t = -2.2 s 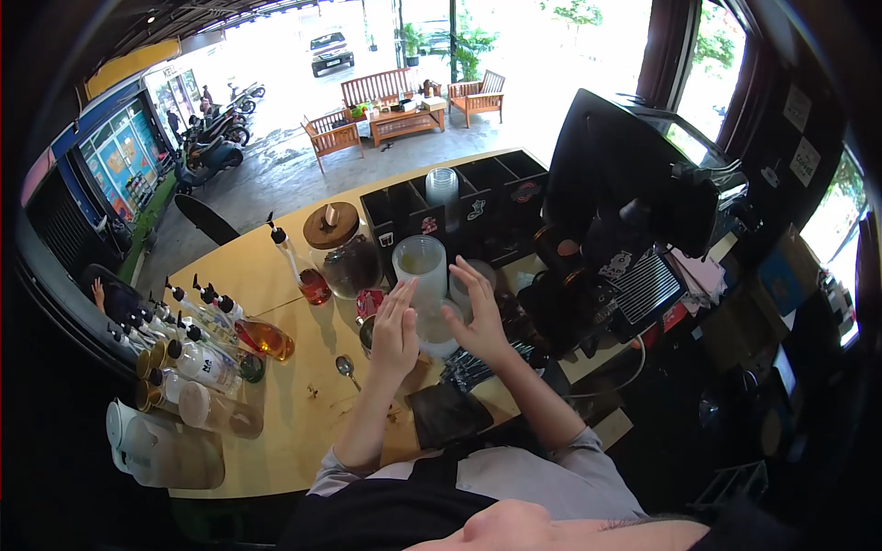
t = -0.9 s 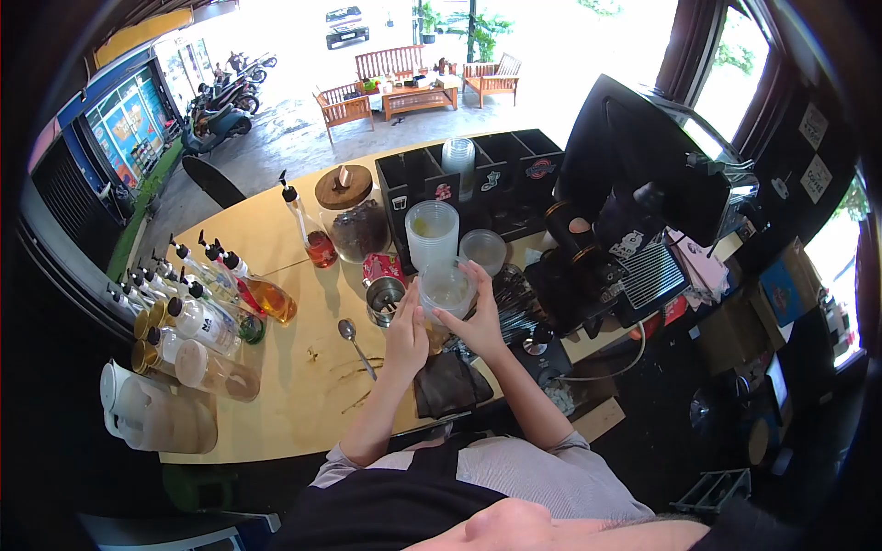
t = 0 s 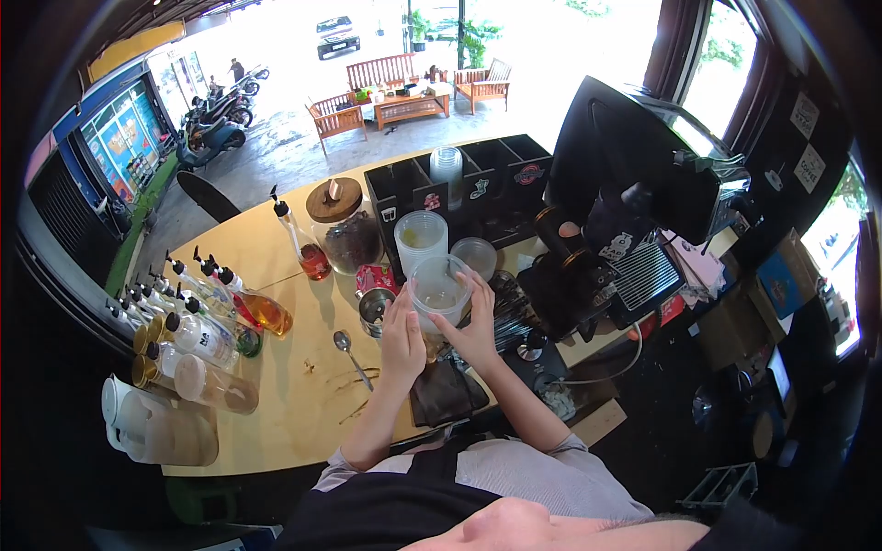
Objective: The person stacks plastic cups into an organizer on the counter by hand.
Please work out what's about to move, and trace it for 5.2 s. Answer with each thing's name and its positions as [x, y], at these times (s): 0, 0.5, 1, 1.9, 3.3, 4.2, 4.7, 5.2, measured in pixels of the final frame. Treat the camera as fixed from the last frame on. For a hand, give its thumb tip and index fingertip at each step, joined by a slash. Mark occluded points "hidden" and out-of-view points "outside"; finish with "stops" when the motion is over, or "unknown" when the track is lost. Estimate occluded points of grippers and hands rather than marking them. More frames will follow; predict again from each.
clear plastic cup: [438, 289] [439, 281] [480, 191] [450, 143] [447, 162] stops
left hand: [412, 311]/[411, 283] [410, 294]/[414, 263] [404, 225]/[408, 199] [440, 158]/[442, 133] [416, 260]/[422, 235] [409, 319]/[404, 293] [414, 321]/[407, 295] [423, 324]/[411, 297]
right hand: [434, 317]/[461, 273] [424, 322]/[463, 257] [469, 218]/[512, 183] [442, 153]/[455, 120] [441, 273]/[453, 224] [431, 329]/[458, 278] [437, 325]/[459, 273] [442, 327]/[461, 281]

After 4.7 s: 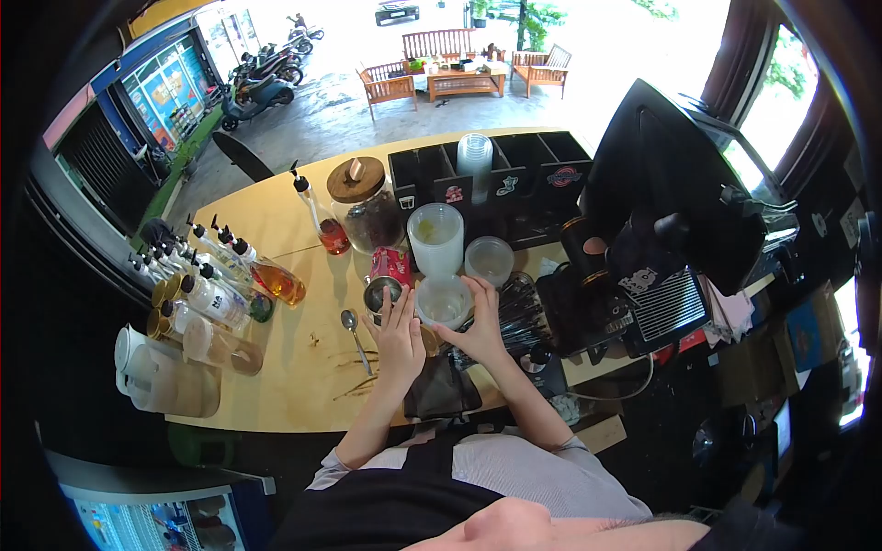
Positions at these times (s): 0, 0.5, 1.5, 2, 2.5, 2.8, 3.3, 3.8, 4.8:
clear plastic cup: [444, 303] [450, 306] [443, 305] [446, 297] [446, 293] [444, 293] [441, 284] [444, 266] [487, 177]
left hand: [414, 318]/[411, 291] [423, 323]/[415, 294] [416, 320]/[412, 292] [415, 306]/[417, 279] [414, 300]/[417, 279] [413, 298]/[415, 278] [415, 288]/[421, 264] [400, 270]/[424, 243] [437, 189]/[442, 175]
right hand: [437, 326]/[468, 276] [442, 329]/[469, 284] [434, 326]/[464, 274] [440, 317]/[465, 261] [439, 313]/[463, 263] [437, 311]/[467, 272] [425, 312]/[472, 251] [443, 301]/[475, 248] [484, 191]/[530, 170]

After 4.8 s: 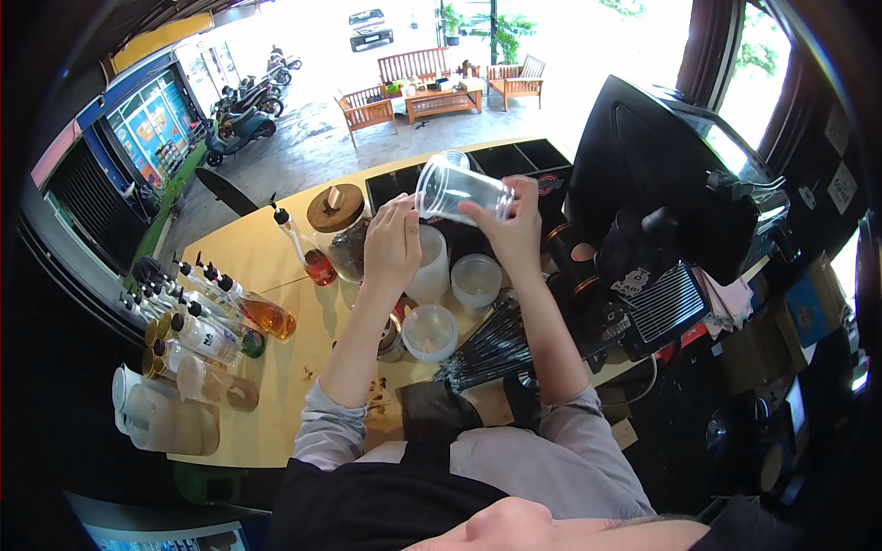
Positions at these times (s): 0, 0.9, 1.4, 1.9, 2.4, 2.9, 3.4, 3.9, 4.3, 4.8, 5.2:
clear plastic cup: [463, 193] [442, 166] [446, 170] stops
left hand: [412, 210]/[417, 195] [434, 171]/[437, 147] [438, 168]/[441, 149] [414, 194]/[420, 164] [412, 326]/[412, 293] [398, 340]/[397, 314] [407, 334]/[404, 307] unknown
right hand: [462, 208]/[507, 182] [444, 159]/[451, 143] [453, 164]/[450, 151] [476, 180]/[500, 141] [439, 323]/[448, 274] [422, 363]/[449, 302] [430, 346]/[451, 291] [431, 347]/[452, 288] stops

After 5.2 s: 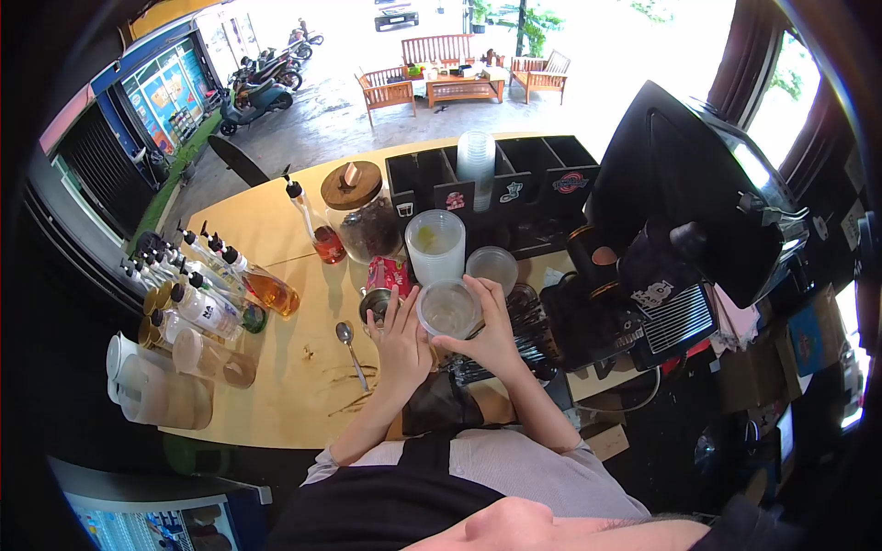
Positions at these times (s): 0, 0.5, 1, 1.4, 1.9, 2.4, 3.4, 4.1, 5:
clear plastic cup: [449, 311] [450, 308] [449, 307] [449, 300] [455, 294] [459, 276] [483, 136] [471, 151] [477, 153]
left hand: [422, 327]/[418, 295] [420, 321]/[416, 292] [419, 315]/[417, 286] [419, 309]/[417, 279] [407, 302]/[435, 261] [407, 272]/[437, 243] [437, 177]/[445, 158] [463, 159]/[462, 133] [455, 159]/[458, 137]
right hand: [440, 339]/[471, 273] [438, 331]/[479, 275] [436, 326]/[480, 278] [435, 325]/[482, 266] [436, 343]/[481, 249] [458, 313]/[480, 261] [469, 131]/[487, 96] [464, 150]/[463, 127] [483, 152]/[477, 108]

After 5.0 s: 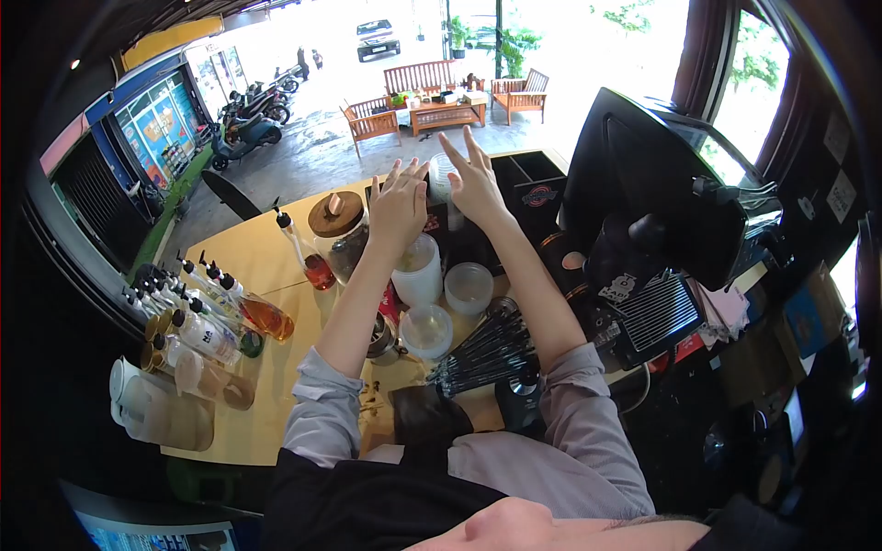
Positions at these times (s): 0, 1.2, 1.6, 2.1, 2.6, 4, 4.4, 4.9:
clear plastic cup: [425, 332] [425, 332] [424, 331] [425, 334] [421, 330] [433, 302] [478, 219] [459, 149]
left hand: [423, 183]/[426, 163] [411, 337]/[411, 307] [394, 338]/[398, 312] [394, 336]/[403, 316] [392, 335]/[400, 312] [395, 309]/[406, 276] [378, 251]/[391, 220] [391, 177]/[404, 163]
right hand: [450, 175]/[441, 135] [431, 349]/[447, 296] [420, 358]/[445, 304] [418, 359]/[445, 308] [415, 357]/[444, 300] [423, 342]/[455, 284] [476, 244]/[511, 210] [453, 154]/[488, 118]

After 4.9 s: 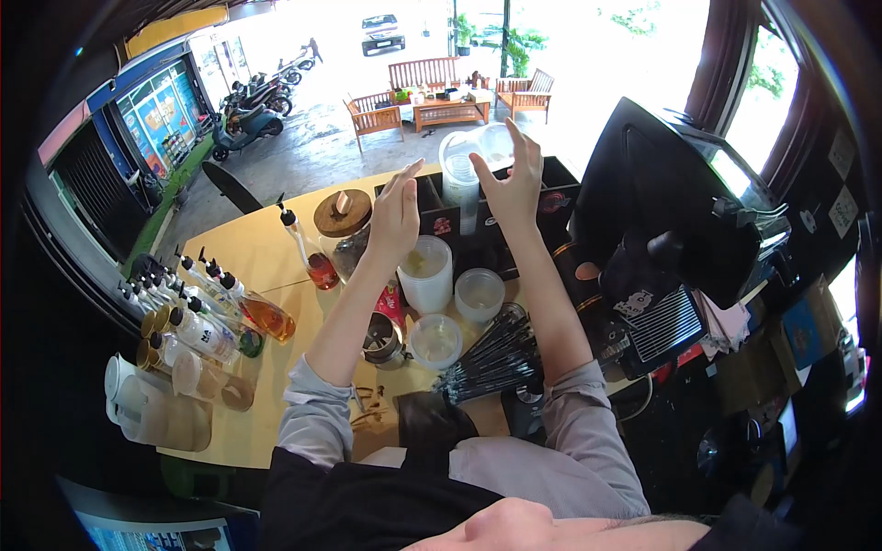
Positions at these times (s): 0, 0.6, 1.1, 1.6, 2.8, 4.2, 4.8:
clear plastic cup: [480, 153] [461, 170] stops
left hand: [408, 179]/[421, 164] [442, 175]/[446, 153] [448, 184]/[454, 161] [449, 183]/[453, 162] [432, 346]/[435, 317] [400, 355]/[407, 331] [402, 352]/[408, 328]
right hand: [473, 158]/[511, 122] [449, 179]/[468, 139] [451, 188]/[470, 148] [450, 187]/[470, 149] [440, 355]/[449, 314] [420, 377]/[456, 328] [421, 373]/[455, 323]

